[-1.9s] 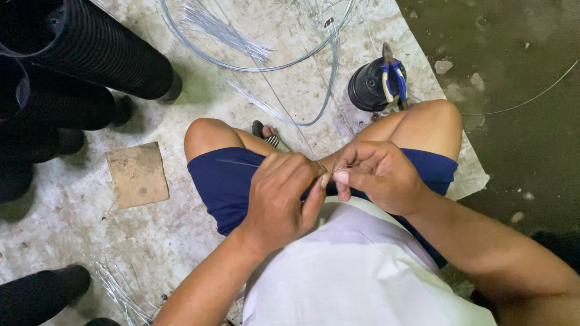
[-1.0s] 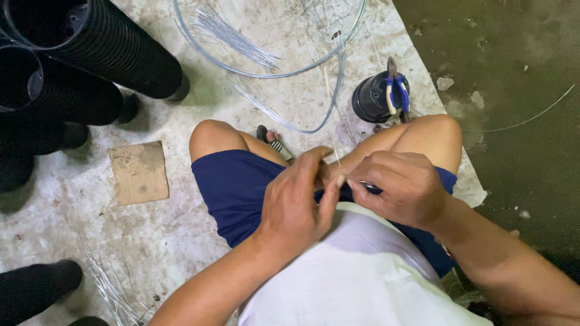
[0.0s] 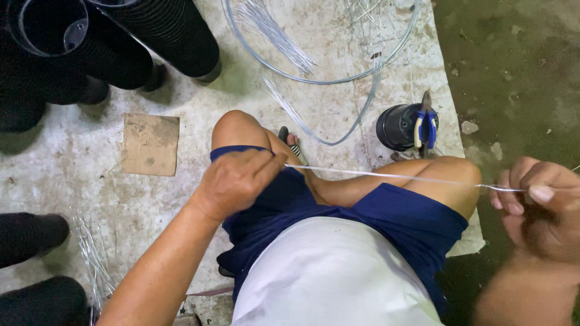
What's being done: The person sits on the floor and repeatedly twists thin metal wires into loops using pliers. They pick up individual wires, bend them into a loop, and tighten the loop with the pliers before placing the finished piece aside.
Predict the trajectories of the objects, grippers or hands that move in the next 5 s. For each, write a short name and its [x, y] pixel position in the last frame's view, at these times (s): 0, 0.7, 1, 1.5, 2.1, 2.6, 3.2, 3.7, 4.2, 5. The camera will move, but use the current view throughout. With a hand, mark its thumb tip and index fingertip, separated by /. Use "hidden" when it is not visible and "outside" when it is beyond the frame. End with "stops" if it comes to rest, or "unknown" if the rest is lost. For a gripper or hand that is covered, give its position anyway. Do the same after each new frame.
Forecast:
twisted wire piece with hooked loop: [426, 180] [289, 148] [270, 125] [270, 120] [268, 122] [301, 123] [373, 138] [385, 143] [388, 132] [380, 141]
single thin straight wire: hidden hidden hidden [323, 80] [360, 131] [378, 152] [277, 140] [310, 203] [270, 174] hidden
left hand: [265, 174]/[279, 157] [271, 153]/[279, 135] [266, 129]/[264, 122] [266, 124]/[264, 122] [266, 126]/[265, 122] [296, 129]/[296, 125] [362, 148]/[371, 134] [382, 149]/[384, 147] [378, 144]/[381, 132] [356, 149]/[355, 147]
right hand: [542, 193]/[539, 216] [310, 146]/[307, 148] [329, 104]/[326, 99] [330, 94]/[322, 84] [363, 136]/[361, 131] [392, 150]/[394, 147] [389, 143]/[391, 128] [409, 139]/[404, 134] [417, 130]/[415, 130] [426, 135]/[420, 135]

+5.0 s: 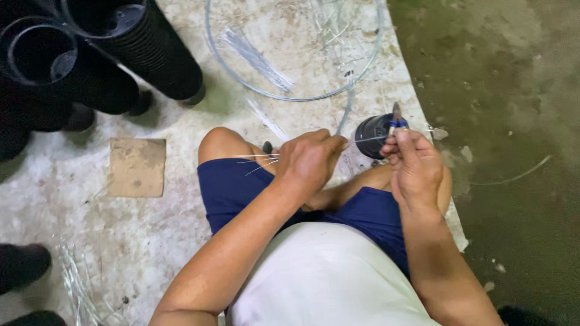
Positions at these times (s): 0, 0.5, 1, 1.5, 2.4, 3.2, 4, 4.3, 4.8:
twisted wire piece with hooked loop: [362, 140] [363, 148] [355, 151] [351, 156] [345, 163] [345, 166] [344, 168] [342, 169] [339, 159]
left hand: [342, 146]/[342, 145] [339, 154]/[341, 154] [330, 157]/[329, 157] [348, 174]/[350, 150] [336, 173]/[341, 157] [339, 174]/[342, 159] [338, 173]/[340, 165] [338, 173]/[339, 166] [332, 163]/[332, 160]
right hand: [401, 133]/[396, 134] [404, 142]/[401, 147] [405, 145]/[403, 150] [356, 156]/[355, 158] [377, 160]/[369, 159] [365, 163]/[364, 160] [356, 168]/[357, 164] [353, 169]/[356, 165] [346, 170]/[349, 165]

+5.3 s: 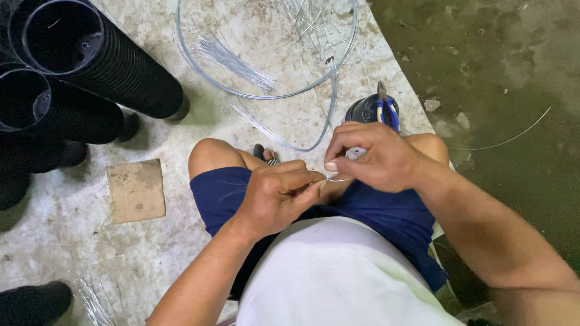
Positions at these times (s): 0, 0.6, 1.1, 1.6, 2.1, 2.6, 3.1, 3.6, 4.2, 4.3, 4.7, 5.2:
twisted wire piece with hooked loop: [326, 177] [326, 164] [338, 181] [329, 167] [341, 188] [331, 164] [326, 165] [333, 190] [329, 176] [328, 176] [328, 180] [331, 189]
left hand: [317, 184]/[321, 179] [318, 168]/[318, 161] [325, 189]/[334, 178] [324, 172]/[324, 162] [329, 193]/[339, 181] [324, 175]/[326, 163] [315, 179]/[320, 163] [325, 194]/[332, 185] [317, 185]/[319, 180] [316, 185]/[318, 180] [321, 191]/[321, 184] [324, 196]/[326, 187]
right hand: [333, 169]/[333, 165] [332, 176]/[333, 172] [344, 173]/[342, 174] [338, 175]/[335, 174] [346, 178]/[344, 180] [340, 174]/[338, 174] [333, 173]/[336, 169] [335, 183]/[333, 185] [335, 180]/[340, 173] [333, 180]/[339, 172] [335, 186]/[335, 177] [338, 193]/[335, 194]

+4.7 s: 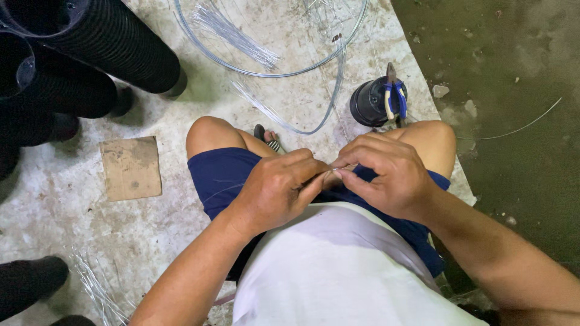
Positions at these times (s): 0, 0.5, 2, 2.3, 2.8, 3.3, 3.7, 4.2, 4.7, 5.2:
pliers with blue and cream handles: [393, 91] [393, 91] [393, 91] [393, 91] [396, 87] [397, 94] [347, 152] [339, 163] stops
twisted wire piece with hooked loop: [333, 168] [335, 177] [328, 163] [347, 144] [330, 120] [314, 124] [304, 127] [305, 141] [306, 142] [312, 142]
left hand: [325, 180]/[326, 172] [328, 185]/[331, 175] [310, 169]/[319, 153] [343, 147]/[335, 132] [328, 129]/[326, 123] [313, 136]/[311, 124] [300, 144]/[298, 133] [302, 153]/[301, 147] [302, 148]/[302, 147] [304, 149]/[311, 149]
right hand: [340, 174]/[341, 165] [342, 182]/[338, 183] [358, 159]/[354, 161] [351, 137]/[343, 141] [378, 105]/[393, 93] [389, 102]/[405, 93] [348, 168]/[346, 163] [337, 181]/[333, 168] stops

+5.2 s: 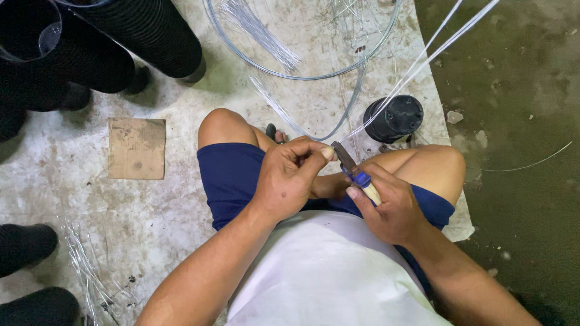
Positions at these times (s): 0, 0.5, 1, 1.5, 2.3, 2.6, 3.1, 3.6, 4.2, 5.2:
right hand: [351, 189]/[351, 177] [348, 194]/[344, 191] [348, 188]/[347, 178] [350, 186]/[353, 175] [351, 186]/[352, 177] [350, 185]/[351, 177] [349, 189]/[349, 178] [350, 187]/[350, 177] [349, 189]/[349, 182] [354, 187]/[353, 180]

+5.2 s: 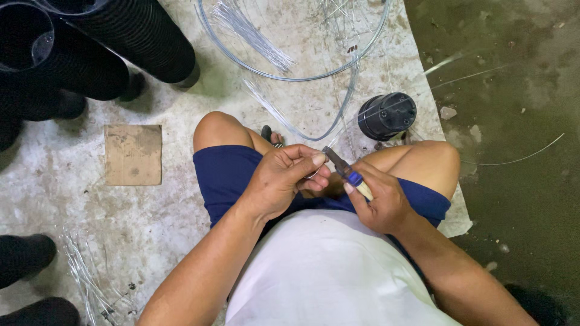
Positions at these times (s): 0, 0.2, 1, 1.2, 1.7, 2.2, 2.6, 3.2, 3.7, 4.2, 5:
pliers with blue and cream handles: [350, 174] [348, 173] [401, 105] stops
twisted wire piece with hooked loop: [326, 151] [324, 150] [327, 142] [326, 152] [334, 163] [340, 170] [336, 168] [341, 123] [359, 10] hidden hidden
left hand: [317, 157]/[323, 162] [319, 157]/[323, 158] [316, 156]/[327, 149] [319, 162]/[324, 156] [324, 173]/[331, 171] [327, 183]/[332, 191] [321, 179]/[327, 186] [253, 150]/[240, 134] [242, 135]/[232, 122] [243, 129]/[237, 122] [242, 128]/[235, 124]
right hand: [347, 184]/[346, 178] [347, 188]/[344, 185] [393, 121]/[405, 116] [387, 122]/[400, 109] [338, 160]/[330, 161] [349, 159]/[336, 159] [347, 153]/[339, 147] [342, 131]/[340, 133] [361, 20]/[371, 13] [318, 150]/[316, 145] [327, 147]/[329, 148]

